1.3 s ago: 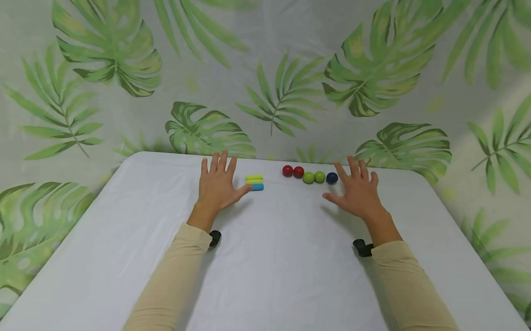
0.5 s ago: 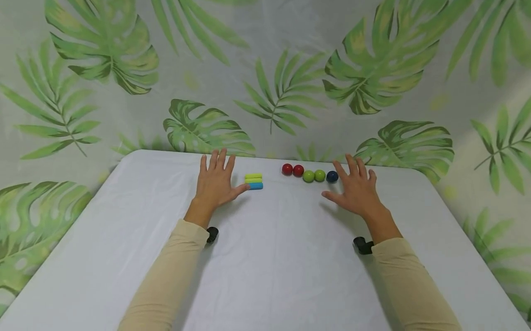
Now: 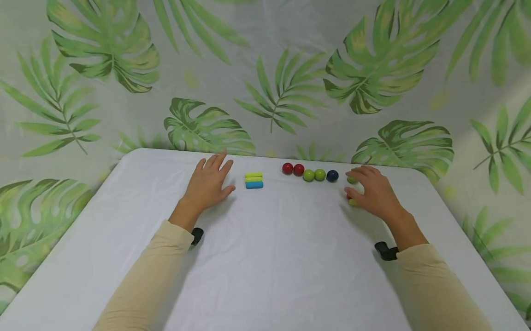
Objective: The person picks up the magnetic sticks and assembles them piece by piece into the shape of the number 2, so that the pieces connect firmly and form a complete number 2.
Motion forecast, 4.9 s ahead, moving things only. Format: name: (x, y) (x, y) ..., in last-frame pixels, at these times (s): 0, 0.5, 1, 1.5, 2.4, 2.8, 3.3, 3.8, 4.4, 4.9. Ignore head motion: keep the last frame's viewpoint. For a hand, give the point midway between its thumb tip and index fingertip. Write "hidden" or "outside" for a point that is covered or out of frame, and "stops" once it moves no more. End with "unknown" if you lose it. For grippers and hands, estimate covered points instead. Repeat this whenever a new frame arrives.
light blue magnetic stick: (254, 185) (254, 185) (254, 185) (254, 185) (256, 184) (257, 185) (256, 185) (249, 197) (274, 204) (287, 208)
left hand: (237, 174) (214, 191) (223, 190) (228, 190) (262, 185) (261, 186) (261, 186) (253, 197) (279, 204) (291, 210)
right hand: (349, 182) (386, 202) (383, 203) (381, 206) (372, 207) (366, 208) (360, 205) (367, 206) (362, 204) (359, 204)

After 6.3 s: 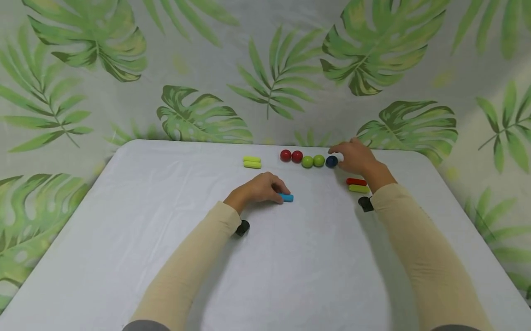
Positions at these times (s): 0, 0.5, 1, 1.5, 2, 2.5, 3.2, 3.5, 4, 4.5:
light blue magnetic stick: (285, 198) (285, 198) (285, 197) (285, 198) (285, 197) (284, 193) (282, 184) (283, 187) (289, 187) (294, 188)
dark blue magnetic ball: (332, 162) (331, 162) (333, 170) (315, 193) (309, 200) (312, 196) stops
left hand: (290, 198) (290, 198) (289, 198) (289, 199) (289, 198) (289, 194) (287, 185) (287, 187) (293, 186) (298, 188)
right hand: (336, 159) (334, 162) (332, 172) (315, 193) (311, 201) (312, 197) (312, 192) stops

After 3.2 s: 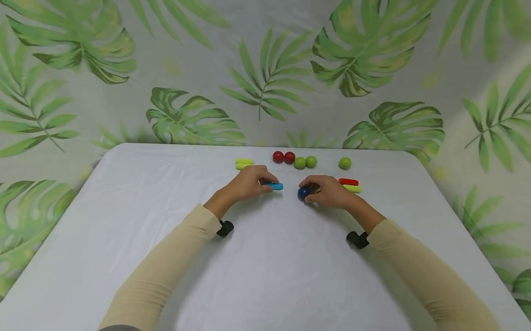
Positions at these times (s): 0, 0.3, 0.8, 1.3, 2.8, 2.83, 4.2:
light blue magnetic stick: (275, 186) (276, 189) (282, 188) (286, 189) (291, 194) stops
left hand: (280, 187) (280, 189) (286, 188) (291, 190) stops

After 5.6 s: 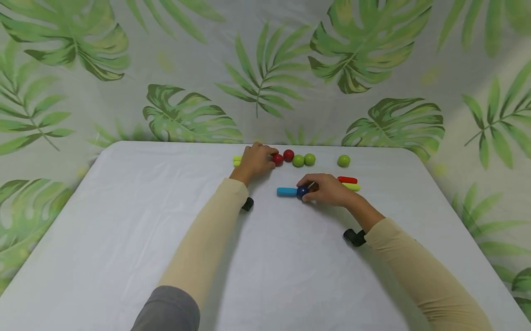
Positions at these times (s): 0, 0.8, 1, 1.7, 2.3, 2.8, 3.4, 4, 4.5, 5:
red magnetic ball: (277, 160) (272, 165) (270, 165) (273, 167) (259, 160) (236, 187) (234, 199) (251, 189) (255, 186) (260, 187)
left hand: (280, 158) (277, 164) (277, 166) (280, 166) (265, 160) (243, 188) (239, 199) (255, 189) (260, 186) (265, 186)

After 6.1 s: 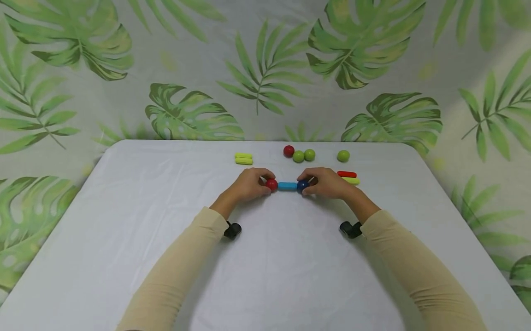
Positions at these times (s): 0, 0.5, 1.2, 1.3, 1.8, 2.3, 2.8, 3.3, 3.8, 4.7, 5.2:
yellow magnetic stick: (350, 180) (350, 180) (350, 180) (350, 180) (350, 180) (350, 180) (350, 180) (350, 180) (348, 181) (347, 190) (343, 198)
right hand: (303, 187) (302, 187) (300, 185) (300, 185) (310, 184) (371, 182) (375, 185) (362, 185) (353, 187) (346, 192) (343, 199)

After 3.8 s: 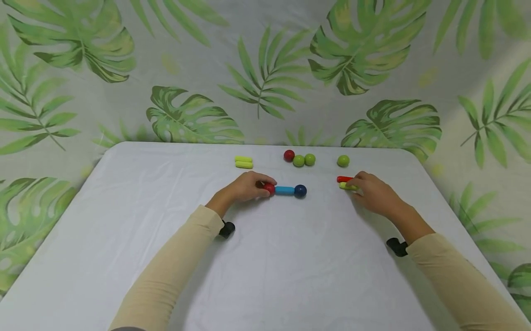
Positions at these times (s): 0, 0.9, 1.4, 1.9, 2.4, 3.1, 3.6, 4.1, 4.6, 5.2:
yellow magnetic stick: (348, 186) (347, 195) (343, 203) (343, 212) (335, 213) (318, 211) (313, 208) (310, 206) (306, 204) (304, 203)
right hand: (352, 192) (346, 196) (343, 203) (341, 207) (333, 208) (316, 207) (313, 203) (311, 201) (308, 199) (306, 197)

